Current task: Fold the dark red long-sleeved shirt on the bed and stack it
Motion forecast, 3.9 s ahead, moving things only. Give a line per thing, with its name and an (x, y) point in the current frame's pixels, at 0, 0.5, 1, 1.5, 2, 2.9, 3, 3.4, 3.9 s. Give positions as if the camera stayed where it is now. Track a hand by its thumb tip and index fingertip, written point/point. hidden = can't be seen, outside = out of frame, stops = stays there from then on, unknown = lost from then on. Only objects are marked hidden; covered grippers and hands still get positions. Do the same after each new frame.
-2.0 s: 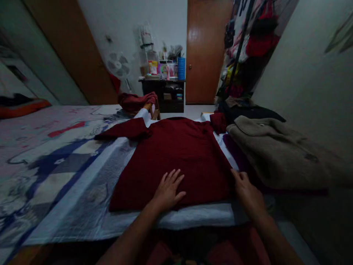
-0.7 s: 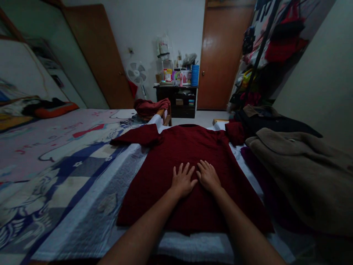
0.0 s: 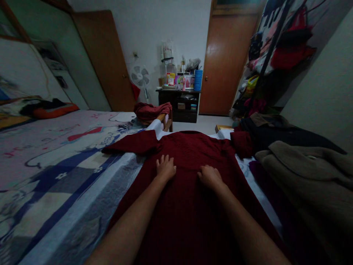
dark red long-sleeved shirt: (189, 185) (189, 185) (189, 185) (189, 185) (189, 185) (188, 175) stops
left hand: (175, 166)/(172, 159) (190, 168)/(189, 160) (197, 154)/(194, 147) (197, 153)/(191, 146) (194, 151)/(191, 145) (194, 152)/(191, 145) (194, 152)/(191, 145) (194, 152)/(190, 145) (192, 149)/(190, 145)
right hand: (199, 173)/(200, 173) (203, 154)/(206, 151) (204, 154)/(207, 149) (204, 154)/(210, 149) (200, 143)/(199, 142) (203, 134)/(203, 136) (203, 135)/(202, 137) (204, 139)/(202, 136) (202, 137)/(202, 131)

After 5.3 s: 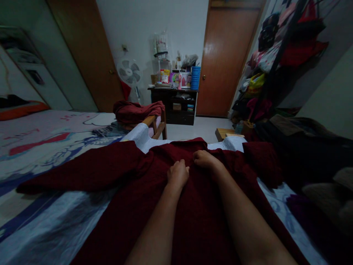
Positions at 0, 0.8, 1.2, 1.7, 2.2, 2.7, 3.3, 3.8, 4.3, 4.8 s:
left hand: (188, 168)/(185, 165) (187, 168)/(180, 159) (187, 168)/(180, 159) (184, 164)/(178, 158) (173, 149)/(173, 147) unknown
right hand: (197, 161)/(193, 162) (209, 150)/(207, 151) (217, 145)/(215, 144) (210, 150)/(207, 150) (208, 148)/(207, 145) (213, 148)/(210, 145) (205, 151)/(207, 143) (195, 153)/(202, 147) (201, 152)/(206, 147) (194, 153)/(198, 147)

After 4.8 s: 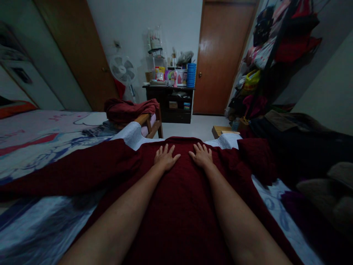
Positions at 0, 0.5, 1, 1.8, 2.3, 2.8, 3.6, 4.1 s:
left hand: (180, 155)/(173, 146) (168, 152)/(158, 146) (165, 151)/(156, 147) (162, 153)/(162, 147) (182, 175)/(176, 162) (148, 172)/(144, 162) (172, 205)/(168, 185) (179, 248)/(179, 218)
right hand: (189, 152)/(193, 145) (196, 149)/(200, 146) (197, 150)/(201, 145) (192, 152)/(194, 150) (188, 155)/(193, 150) (183, 180)/(185, 167) (205, 188)/(211, 175) (192, 236)/(191, 210)

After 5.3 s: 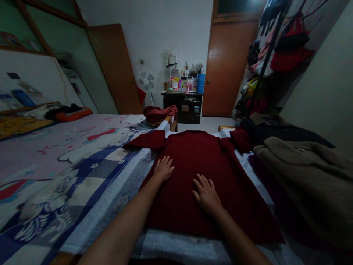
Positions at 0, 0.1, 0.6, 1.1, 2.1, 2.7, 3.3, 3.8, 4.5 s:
left hand: (173, 167)/(171, 160) (174, 166)/(170, 159) (187, 182)/(184, 171) (179, 194)/(174, 180) (194, 208)/(195, 195) (195, 217)/(197, 213) (199, 228)/(199, 227) (198, 230)/(205, 228) (203, 239)/(204, 239)
right hand: (194, 191)/(193, 180) (194, 192)/(193, 180) (194, 192)/(193, 180) (198, 208)/(196, 192) (211, 210)/(209, 195) (211, 207)/(209, 196) (206, 199)/(205, 199) (206, 194)/(206, 196) (213, 198)/(212, 191)

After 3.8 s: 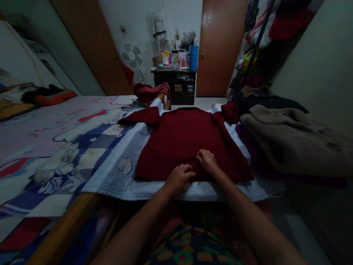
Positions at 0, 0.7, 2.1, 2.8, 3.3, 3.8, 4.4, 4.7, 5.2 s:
left hand: (190, 179)/(196, 177) (194, 183)/(195, 183) (216, 184)/(216, 184) (224, 189)/(223, 188) (176, 161)/(178, 157) (145, 158)/(146, 151) (146, 155)/(150, 151) (144, 161)/(151, 155) (143, 162)/(149, 155)
right hand: (198, 156)/(197, 157) (203, 158)/(203, 154) (212, 155)/(210, 151) (215, 156)/(214, 150) (235, 153)/(239, 149) (235, 153)/(236, 157) (210, 156)/(209, 150) (202, 160)/(202, 154) (202, 161)/(202, 154)

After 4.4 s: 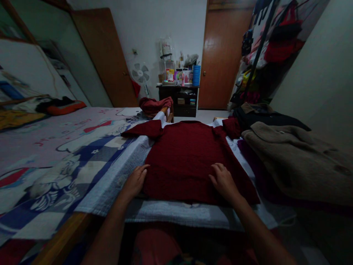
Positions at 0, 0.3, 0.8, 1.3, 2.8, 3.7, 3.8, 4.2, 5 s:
left hand: (146, 170)/(150, 166) (144, 177)/(151, 170) (143, 178)/(149, 170) (175, 173)/(176, 166) (196, 187)/(197, 172) (182, 159)/(178, 152) (179, 157)/(173, 151) (174, 153)/(168, 150) (175, 145)/(170, 140)
right hand: (212, 174)/(211, 167) (204, 178)/(204, 170) (204, 178)/(203, 171) (223, 159)/(224, 155) (216, 155)/(214, 151) (195, 162)/(196, 154) (194, 162)/(196, 154) (202, 161)/(207, 155) unknown

